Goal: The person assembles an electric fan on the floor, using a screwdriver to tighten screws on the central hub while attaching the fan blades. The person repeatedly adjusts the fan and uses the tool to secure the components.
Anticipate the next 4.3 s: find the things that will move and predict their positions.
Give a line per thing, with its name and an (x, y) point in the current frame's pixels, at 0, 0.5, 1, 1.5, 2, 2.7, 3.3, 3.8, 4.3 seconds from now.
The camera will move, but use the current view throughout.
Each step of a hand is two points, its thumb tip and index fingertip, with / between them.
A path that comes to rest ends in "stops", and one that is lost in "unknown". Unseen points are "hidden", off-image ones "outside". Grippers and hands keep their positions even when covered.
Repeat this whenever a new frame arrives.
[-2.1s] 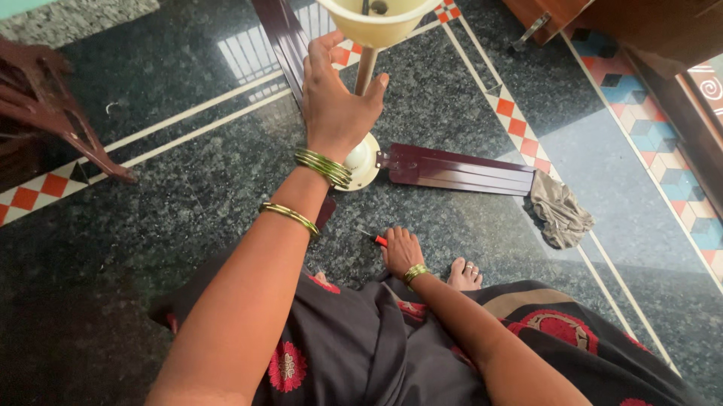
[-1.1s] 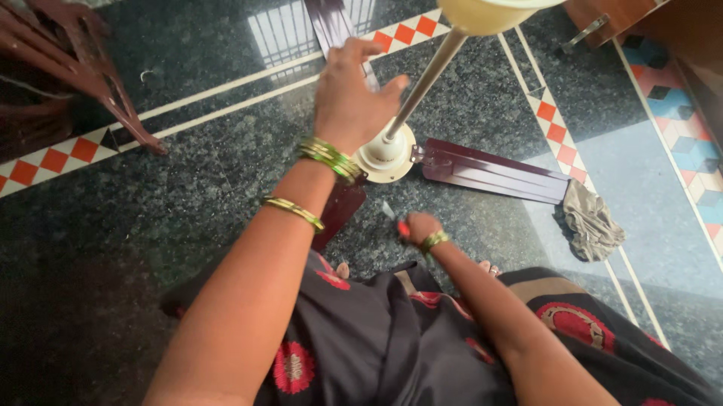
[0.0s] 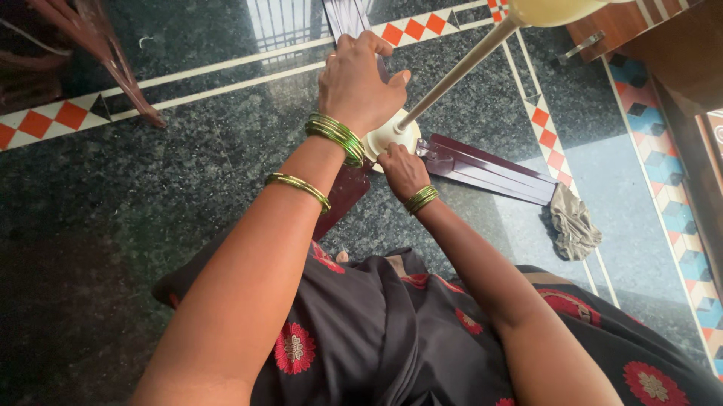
left hand: (404, 79)/(383, 52) (403, 86)/(384, 59) (441, 93)/(426, 42) (474, 66)/(480, 54) (473, 76)/(482, 70) (477, 71)/(479, 65) (472, 67)/(475, 58) stops
right hand: (390, 162)/(388, 162) (386, 159)/(389, 162) (379, 151)/(387, 158) (378, 177)/(369, 167) (370, 155)/(373, 146) (373, 158)/(377, 155) (387, 163)/(391, 162) (388, 167)/(388, 164) (387, 167)/(384, 162)

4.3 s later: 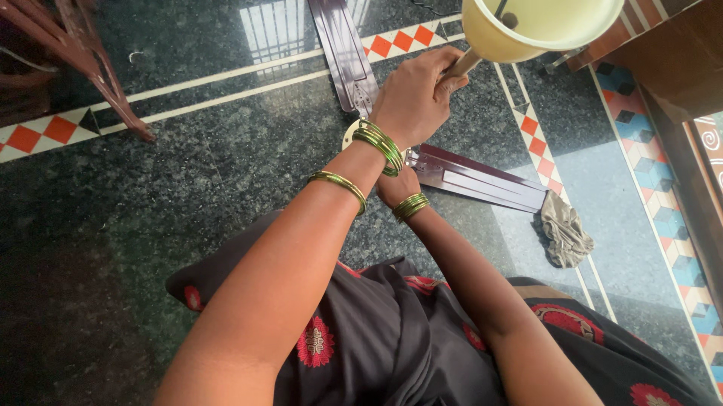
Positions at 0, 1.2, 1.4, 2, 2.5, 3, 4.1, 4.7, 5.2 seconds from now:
right hand: (379, 175)/(376, 170) (361, 166)/(366, 162) (364, 166)/(367, 160) (361, 176)/(362, 165) (367, 163)/(371, 157) (369, 175)/(367, 168) (373, 176)/(378, 175) (368, 164)/(381, 172) (396, 169)/(397, 168)

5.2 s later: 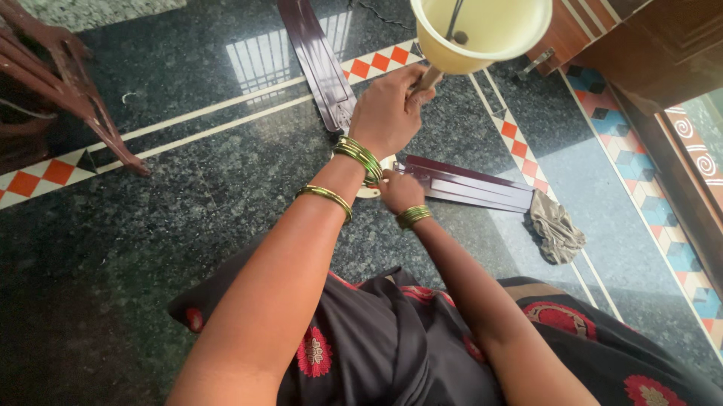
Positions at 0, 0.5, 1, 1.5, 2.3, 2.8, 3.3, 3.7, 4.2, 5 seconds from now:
red-handled screwdriver: hidden (415, 170) (412, 170) (410, 172) (411, 175) (405, 180) hidden hidden hidden (410, 230)
ceiling fan with maroon blades: (367, 155) (381, 154) (391, 149) (388, 150) (388, 151) (389, 151) (393, 147) (402, 140) (400, 150) (406, 172)
left hand: (428, 92)/(432, 82) (427, 96)/(426, 89) (425, 95)/(426, 86) (421, 95)/(424, 85) (420, 96)/(423, 85) (419, 100)/(425, 86) (416, 116)/(443, 97) (412, 114)/(435, 99) (409, 110)/(427, 95) (428, 113)/(414, 86)
right hand: (382, 180)/(384, 179) (408, 175)/(416, 178) (405, 172)/(412, 169) (406, 173)/(412, 169) (413, 177)/(417, 173) (406, 184)/(408, 179) (400, 178)/(405, 178) (397, 170)/(407, 173) (402, 174)/(408, 177) (409, 234)/(412, 228)

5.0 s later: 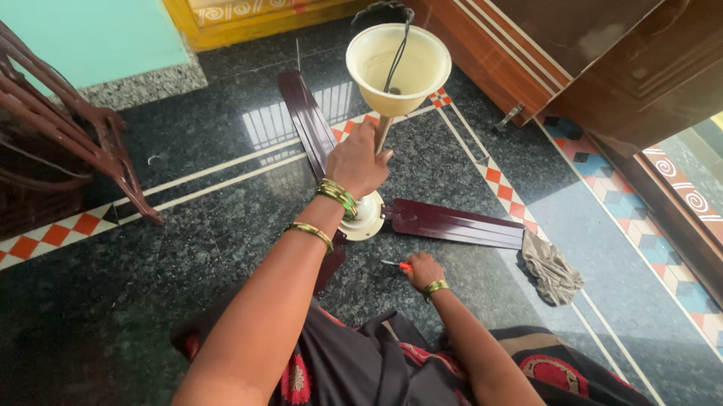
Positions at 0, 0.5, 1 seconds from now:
red-handled screwdriver: (403, 266) (392, 259) (394, 255)
left hand: (388, 155)/(374, 134) (375, 182)/(352, 184) (412, 213)/(386, 224)
right hand: (402, 270)/(406, 264) (401, 268)/(401, 253) (395, 260)/(403, 246)

